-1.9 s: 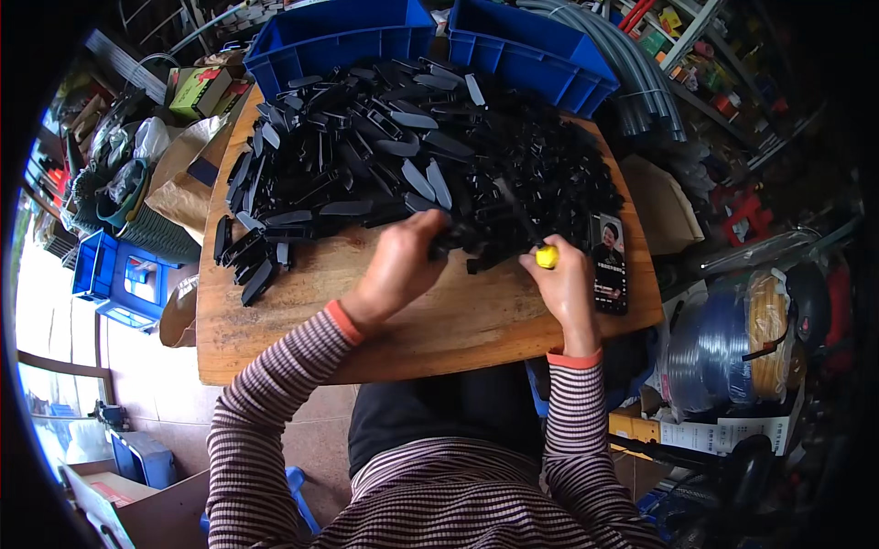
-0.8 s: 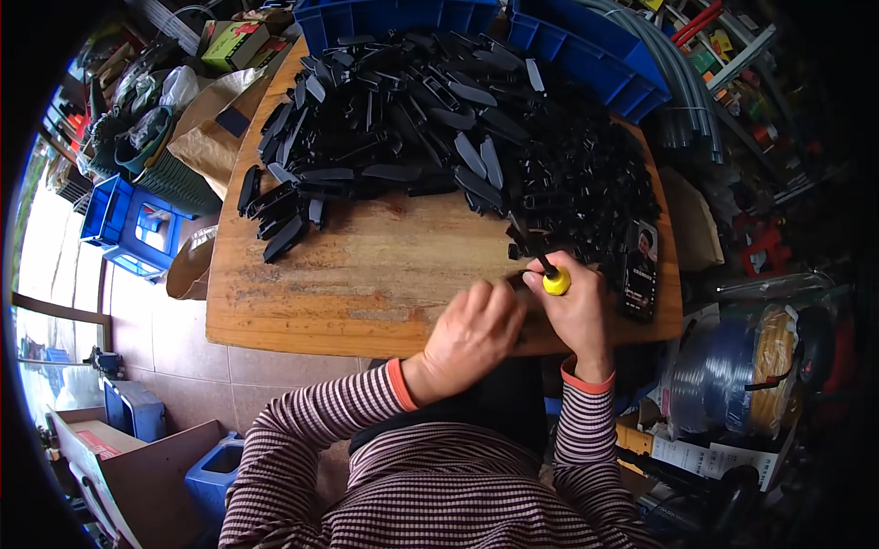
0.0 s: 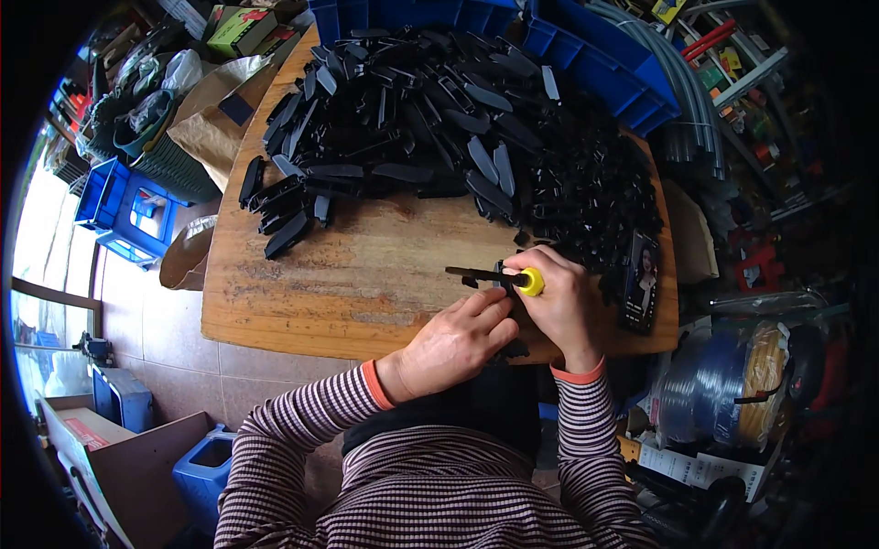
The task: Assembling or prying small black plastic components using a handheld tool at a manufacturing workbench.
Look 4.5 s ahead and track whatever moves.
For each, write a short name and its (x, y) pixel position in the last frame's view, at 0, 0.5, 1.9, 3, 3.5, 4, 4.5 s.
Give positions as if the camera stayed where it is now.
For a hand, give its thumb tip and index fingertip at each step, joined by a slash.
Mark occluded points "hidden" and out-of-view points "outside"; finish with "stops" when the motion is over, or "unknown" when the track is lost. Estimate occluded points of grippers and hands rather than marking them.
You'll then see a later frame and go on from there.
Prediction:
yellow-handled tool: (522, 280) (533, 280) (522, 244) (533, 303) (588, 284) (596, 298) (593, 305)
black plastic part: hidden hidden hidden (500, 299) (503, 299) (454, 183) hidden
left hand: (496, 344)/(506, 325) (497, 344)/(505, 326) (414, 52)/(413, 46) (491, 356)/(513, 312) (488, 354)/(513, 326) (470, 208)/(482, 167) (502, 132)/(533, 116)
right hand: (514, 276)/(513, 262) (513, 278)/(518, 270) (516, 248)/(523, 237) (516, 302)/(524, 289) (559, 275)/(572, 269) (570, 285)/(579, 282) (571, 291)/(580, 283)

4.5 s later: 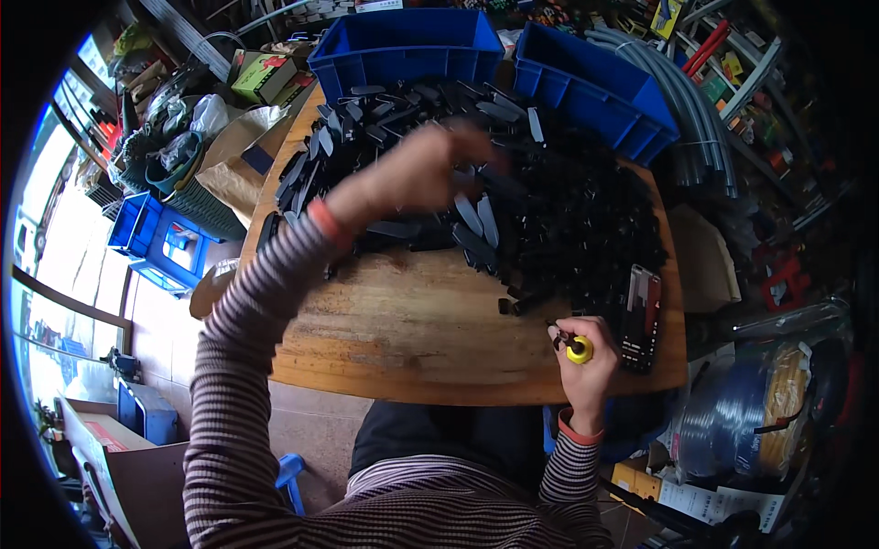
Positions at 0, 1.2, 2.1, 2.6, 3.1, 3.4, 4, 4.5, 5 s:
yellow-handled tool: (578, 347) (479, 354) (562, 281) (510, 300) (596, 332) (562, 328) (504, 343) (609, 302) (595, 304)
black plastic part: hidden (476, 338) (476, 338) (403, 265) hidden hidden hidden hidden hidden
black plastic part: hidden hidden hidden hidden (447, 288) (492, 324) (495, 332) (500, 333) (485, 369)
left hand: (478, 183)/(506, 164) (452, 395)/(479, 367) (450, 385)/(481, 358) (397, 285)/(412, 252) (434, 280)/(450, 268) (480, 382)/(500, 366) (468, 388)/(492, 365) (470, 389)/(499, 368) (485, 362)/(511, 347)
right hand: (557, 334)/(564, 326) (492, 339)/(487, 331) (508, 264)/(511, 267) (505, 305)/(510, 293) (550, 329)/(558, 317) (527, 323)/(536, 315) (511, 332)/(506, 324) (515, 280)/(522, 287) (580, 302)/(590, 302)

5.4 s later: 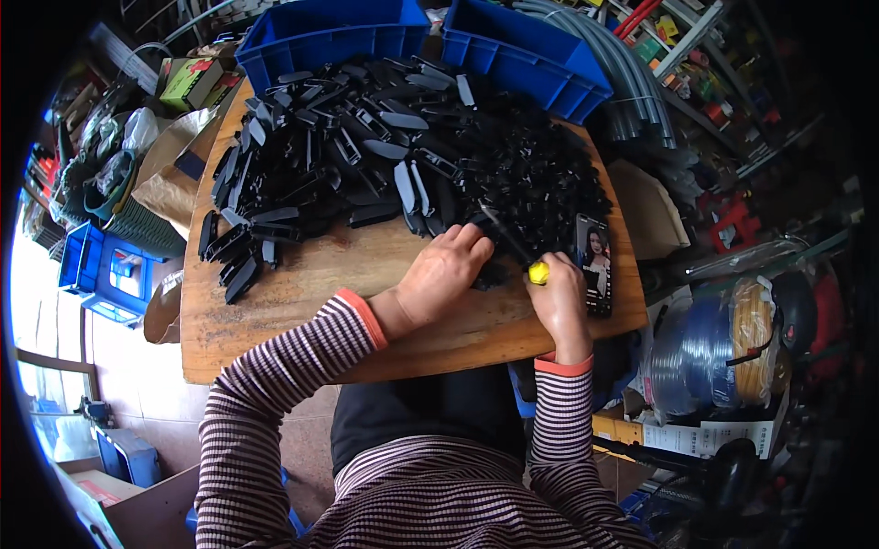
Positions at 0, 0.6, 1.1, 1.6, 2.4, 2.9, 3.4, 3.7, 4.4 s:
yellow-handled tool: (534, 268) (534, 271) (526, 271) (540, 278) (511, 282) (484, 296) (476, 303) (515, 263) (492, 268)
black plastic part: hidden (437, 259) (437, 290) (445, 304) (461, 315) (456, 307) (458, 300) (458, 302) (455, 339)
left hand: (472, 278)/(482, 258) (414, 260)/(417, 259) (415, 294)/(425, 275) (409, 328)/(420, 300) (457, 376)/(470, 357) (449, 365)/(463, 349) (447, 368)/(460, 351) (443, 369)/(458, 353) (427, 335)/(456, 311)
right hand: (530, 275)/(539, 264) (523, 276)/(533, 266) (502, 278)/(513, 277) (509, 284)/(519, 281) (482, 284)/(489, 276) (474, 295)/(471, 283) (473, 305)/(465, 290) (473, 273)/(477, 267) (482, 270)/(491, 265)

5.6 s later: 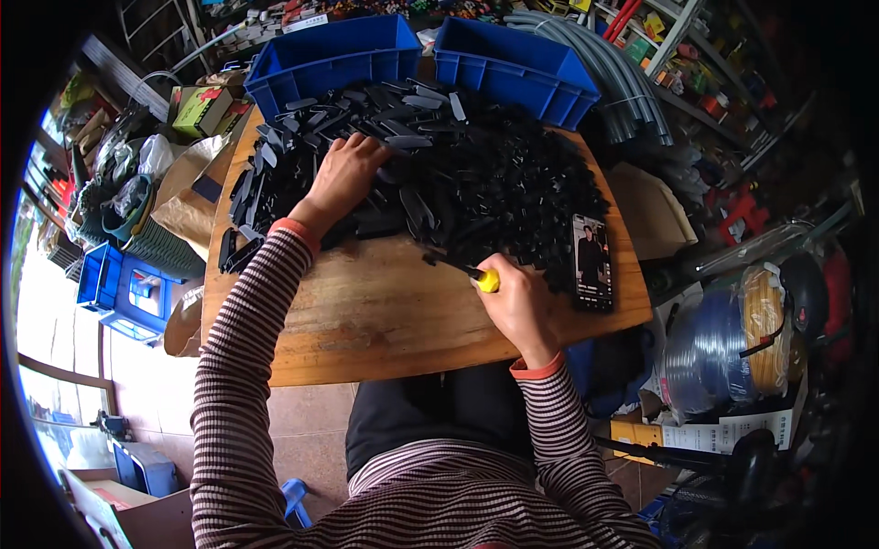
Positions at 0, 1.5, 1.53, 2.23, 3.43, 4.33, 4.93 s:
yellow-handled tool: (481, 276) (467, 316) (467, 317) (545, 236) (487, 289) (500, 282) (471, 303)
black plastic part: hidden hidden hidden hidden (413, 290) (461, 297) (461, 298)
left hand: (367, 170)/(390, 147) (442, 358)/(466, 335) (441, 359)/(466, 336) (454, 343)/(479, 321) (415, 289)/(426, 268) (448, 350)/(470, 331) (448, 357)/(462, 343)
right hand: (474, 279)/(485, 273) (474, 305)/(468, 294) (474, 305)/(468, 294) (512, 231)/(518, 235) (489, 292)/(493, 280) (483, 286)/(491, 276) (471, 300)/(470, 288)

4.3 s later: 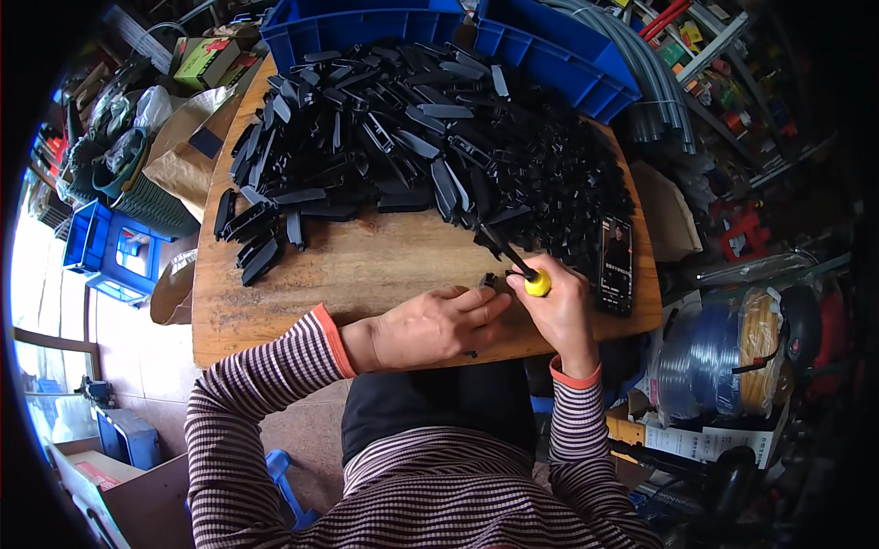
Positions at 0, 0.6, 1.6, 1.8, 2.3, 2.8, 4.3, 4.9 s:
yellow-handled tool: (532, 276) (497, 293) (524, 242) (527, 236) (546, 254) (537, 283) (506, 265) (501, 274)
black plastic part: (488, 287) (486, 287) (447, 219) hidden hidden hidden hidden hidden
left hand: (469, 342)/(494, 324) (467, 349)/(483, 335) (434, 229)/(456, 208) (429, 201)/(454, 183) (439, 233)/(452, 214) (411, 209)/(433, 199) (464, 320)/(481, 297) (471, 326)/(486, 303)
right hand: (512, 278)/(523, 269) (497, 290)/(499, 278) (513, 246)/(527, 237) (524, 244)/(534, 235) (527, 259)/(537, 250) (521, 282)/(530, 277) (497, 266)/(498, 252) (493, 274)/(492, 255)

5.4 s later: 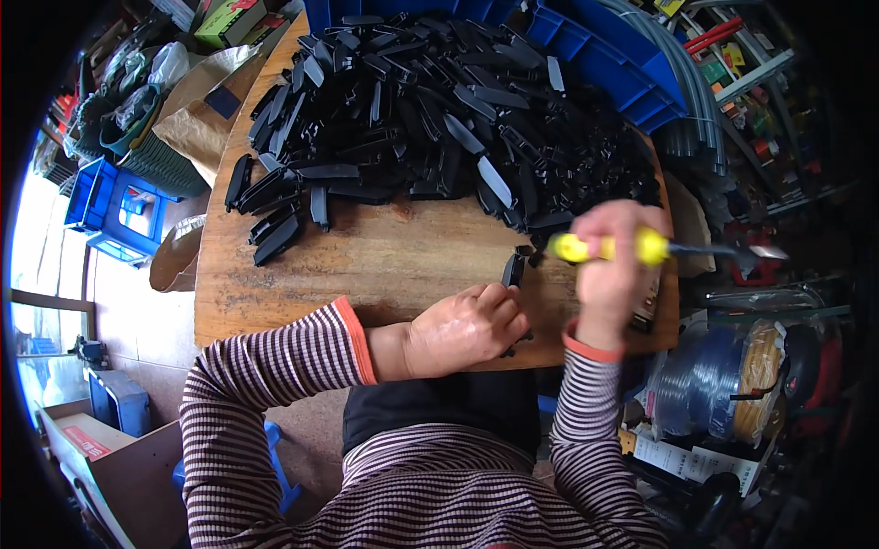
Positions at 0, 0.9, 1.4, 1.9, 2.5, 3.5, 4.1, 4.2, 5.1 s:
yellow-handled tool: (657, 247) (515, 263) (553, 268) (566, 280) (558, 282) (535, 292) (650, 250) (577, 252) (552, 264)
black plastic part: (514, 272) outside hidden hidden hidden hidden hidden hidden hidden
black plastic part: hidden hidden hidden (490, 275) (523, 294) (523, 300) (529, 284) (505, 275) hidden
left hand: (491, 335)/(516, 308) outside (424, 108)/(436, 102) (463, 292)/(500, 267) (493, 347)/(522, 327) (501, 351)/(519, 333) (510, 337)/(540, 323) (494, 327)/(519, 314) (467, 224)/(479, 193)
right hand: (543, 226)/(550, 217) (523, 266)/(528, 250) (542, 277)/(552, 259) (555, 285)/(562, 272) (546, 285)/(549, 271) (533, 292)/(537, 280) (592, 233)/(595, 229) (558, 245)/(564, 240) (546, 275)/(558, 258)

